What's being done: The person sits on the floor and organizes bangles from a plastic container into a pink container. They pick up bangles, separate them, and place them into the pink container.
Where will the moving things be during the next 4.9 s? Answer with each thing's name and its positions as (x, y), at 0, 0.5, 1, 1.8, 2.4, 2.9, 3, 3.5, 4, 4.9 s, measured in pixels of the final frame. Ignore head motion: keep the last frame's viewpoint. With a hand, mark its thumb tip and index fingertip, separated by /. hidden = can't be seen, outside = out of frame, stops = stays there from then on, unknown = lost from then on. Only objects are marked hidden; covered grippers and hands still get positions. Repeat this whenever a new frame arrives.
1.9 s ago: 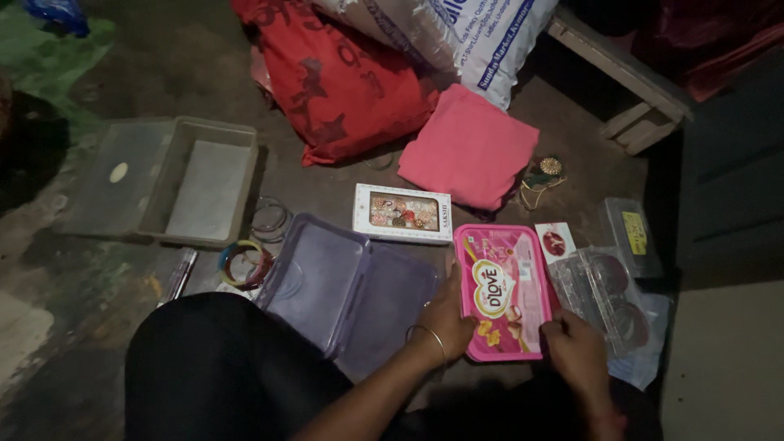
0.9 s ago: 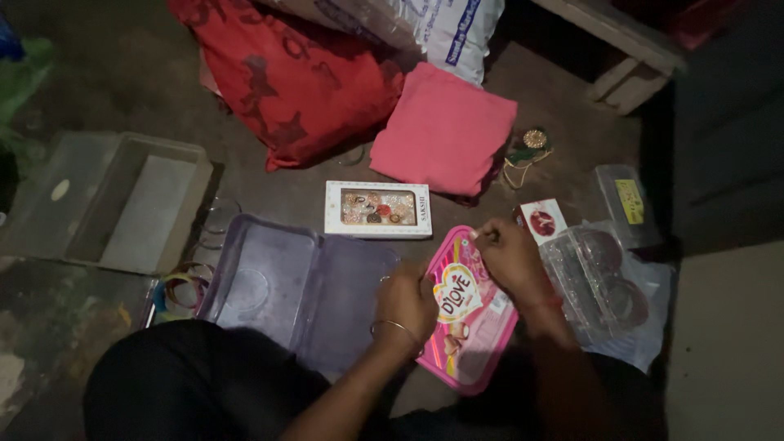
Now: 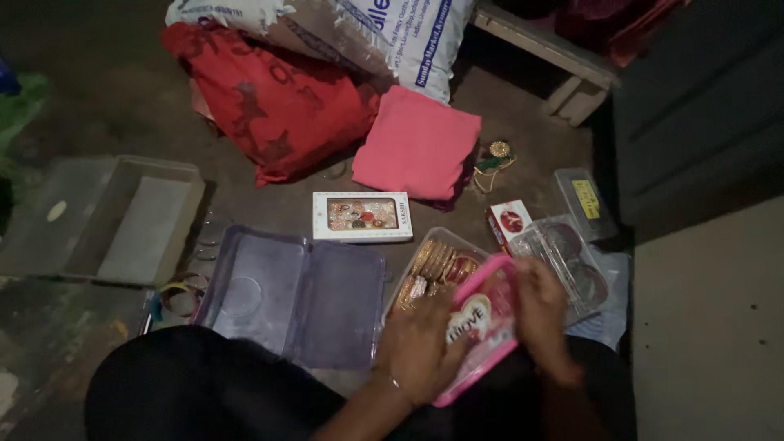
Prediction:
pink D'Love lid: (475, 328) (455, 389) (423, 388) (423, 388) (421, 378) (450, 307) (442, 302) (440, 299) (454, 311) (446, 305)
clear plastic bangle tub: (441, 284) (440, 300) (448, 301) (441, 298) (441, 297) (435, 293) (435, 293) (439, 300) (453, 312) (447, 308)
left hand: (467, 329)/(448, 286) (411, 440)/(437, 392) (406, 312)/(391, 292) (395, 294)/(388, 293) (390, 287)/(392, 287) (399, 299)/(390, 299) (392, 308)/(394, 298) (390, 312)/(391, 304) (397, 315)/(387, 300) (420, 314)/(387, 276)
right hand: (522, 268)/(512, 270) (445, 289)/(458, 245) (403, 304)/(442, 233) (409, 284)/(426, 250) (510, 380)/(477, 372) (476, 248)/(473, 232) (464, 240)/(456, 225) (452, 235)/(450, 225) (431, 234)/(439, 237) (422, 223)/(425, 229)

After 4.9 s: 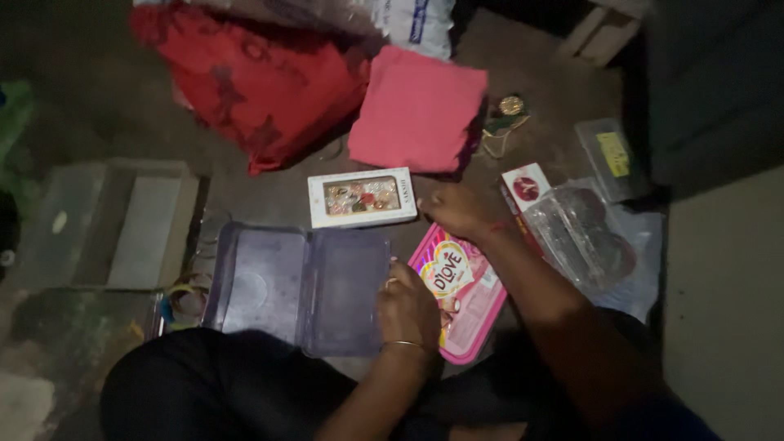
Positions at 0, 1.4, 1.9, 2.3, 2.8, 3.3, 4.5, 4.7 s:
pink D'Love lid: (459, 288) (329, 222) stops
gold and white bangle bunch: (430, 291) (430, 291) (430, 291) (432, 280) (434, 278) (434, 276) (385, 301) (349, 307)
left hand: (432, 298)/(393, 261) (383, 276)/(377, 261) (414, 313)/(408, 295) (420, 305)/(409, 282) (413, 304)/(406, 281) (413, 298)/(411, 278) (352, 281)/(358, 287) (348, 294)/(342, 296)
right hand: (428, 201)/(434, 206) (489, 277)/(497, 253) (449, 302)/(470, 291) (433, 305)/(452, 296) (426, 304)/(445, 287) (426, 306)/(466, 257) (374, 335)/(416, 255) (346, 361)/(363, 286)

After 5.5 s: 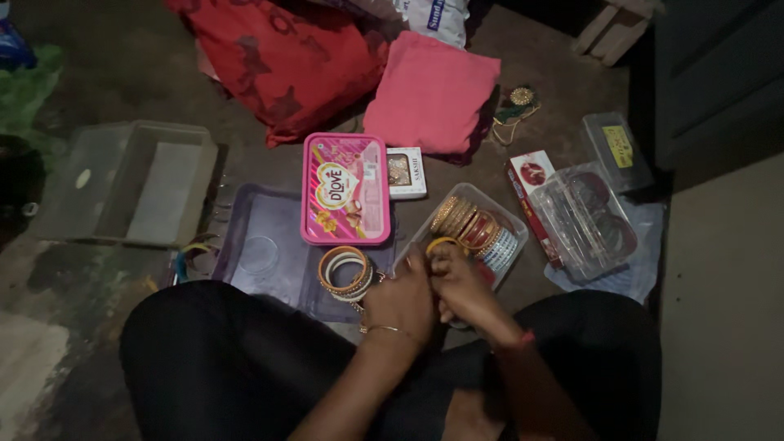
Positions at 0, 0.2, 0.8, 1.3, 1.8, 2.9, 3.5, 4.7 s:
red, yellow and green bangle stack: (446, 260) (434, 271) (420, 275) (404, 274) (385, 266) (398, 274) (407, 280) (335, 230)
thin gold and red bangles: (447, 304) (447, 304) (447, 304) (447, 304) (447, 304) hidden hidden (430, 297)
left hand: (433, 301)/(407, 243) (430, 297)/(407, 242) (414, 269)/(406, 232) (364, 231)/(380, 207) (353, 235)/(363, 213) (416, 269)/(411, 233) (428, 286)/(423, 237) (352, 232)/(317, 216)
right hand: (428, 279)/(431, 256) (432, 284)/(433, 253) (434, 289)/(444, 229) (474, 282)/(471, 251) (443, 252)/(433, 225) (445, 255)/(437, 235) (443, 266)/(440, 246) (445, 285)/(427, 268)

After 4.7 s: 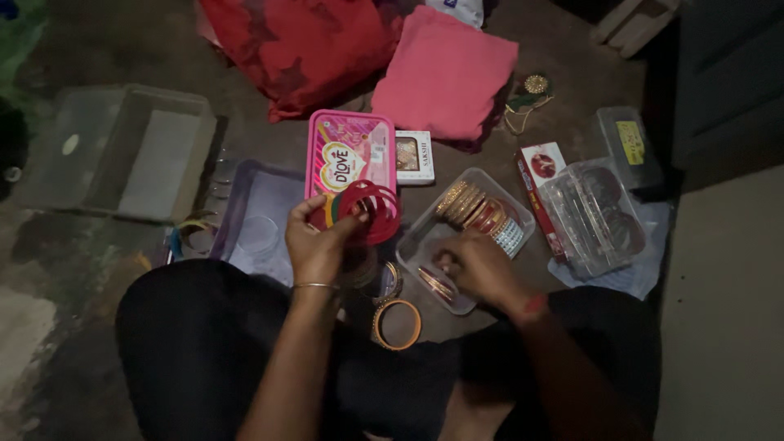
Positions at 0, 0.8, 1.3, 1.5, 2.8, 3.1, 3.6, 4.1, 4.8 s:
red, yellow and green bangle stack: (356, 213) (366, 218) (370, 218) (370, 219) (420, 244) (412, 242) (402, 243) (376, 233) (385, 220)
thin gold and red bangles: (436, 283) (435, 284) (433, 282) (433, 275) (464, 258) (458, 260) (482, 252) (502, 262) hidden
left hand: (362, 215)/(325, 196) (375, 223)/(336, 198) (375, 224)/(339, 198) (377, 226)/(338, 200) (438, 270)/(408, 203) (440, 271)/(405, 194) (421, 261)/(383, 188) (382, 233)/(340, 195) (397, 229)/(354, 182)
right hand: (453, 272)/(435, 253) (457, 267)/(453, 230) (448, 299)/(440, 250) (453, 305)/(427, 255) (445, 278)/(471, 207) (438, 288)/(462, 212) (476, 279)/(497, 214) (483, 268)/(496, 227) (540, 188)/(550, 170)

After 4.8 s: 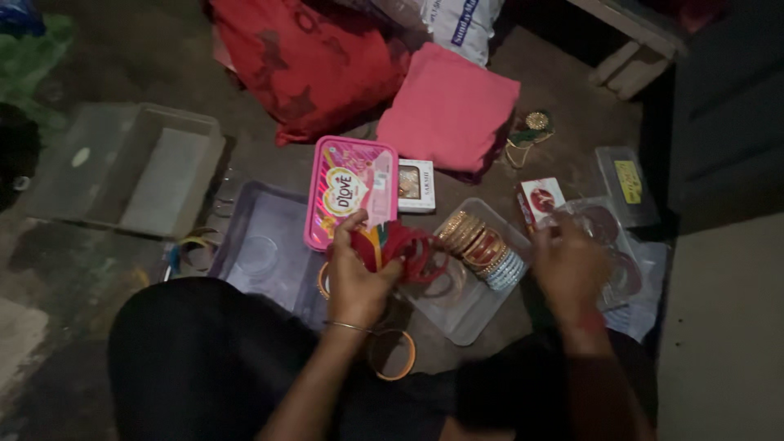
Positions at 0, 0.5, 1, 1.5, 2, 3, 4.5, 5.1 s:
clear plastic bangle tub: (467, 271) (467, 271) (467, 271) (467, 271) (467, 271) (467, 271) (450, 245) (455, 244)
red, yellow and green bangle stack: (390, 250) (396, 269) (415, 286) (415, 288) (414, 294) (366, 262) (372, 263) (373, 263)
gold beaded bangle bunch: (461, 232) (461, 232) (461, 232) (461, 232) (461, 232) (461, 232) (434, 212) (432, 223)
left hand: (400, 259)/(361, 211) (429, 294)/(382, 231) (407, 299)/(391, 225) (409, 290)/(383, 230) (349, 235)/(398, 240) (373, 263)/(338, 201) (377, 270)/(362, 213) (382, 266)/(361, 211)
right hand: (540, 227)/(550, 211) (421, 274)/(459, 226) (434, 305)/(447, 241) (430, 306)/(447, 244) (462, 279)/(440, 246) (322, 371)/(363, 264) (449, 207)/(455, 196) (422, 231)/(448, 198)

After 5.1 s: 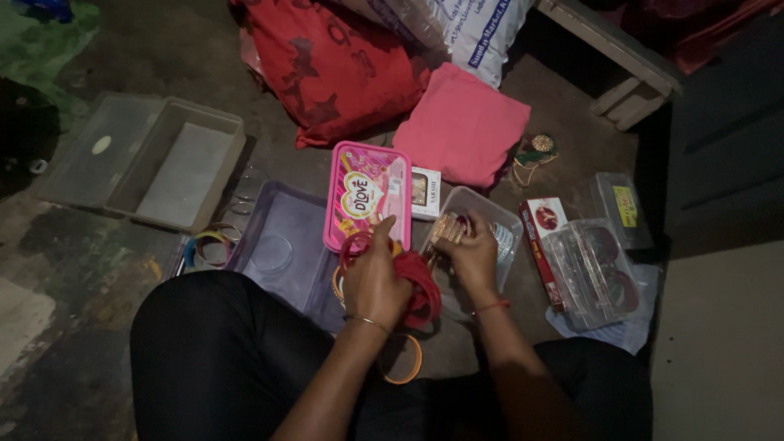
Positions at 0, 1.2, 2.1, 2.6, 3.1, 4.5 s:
red, yellow and green bangle stack: (397, 269) (388, 260) (143, 260) (145, 264) (298, 220) (337, 228)
gold beaded bangle bunch: (448, 234) (473, 277) (461, 284) (447, 275) (439, 273) (368, 282)
red bangle set with gold edges: (479, 228) (479, 228) (479, 228) (479, 228) (479, 228) (464, 213)
left hand: (405, 273)/(388, 218) (393, 262)/(366, 210) (172, 245)/(97, 210) (133, 240)/(137, 223) (300, 207)/(269, 151) (349, 220)/(329, 174)
right hand: (440, 241)/(465, 211) (472, 293)/(477, 227) (465, 299)/(466, 233) (467, 291)/(435, 236) (456, 287)/(414, 277) (455, 207)/(485, 189)

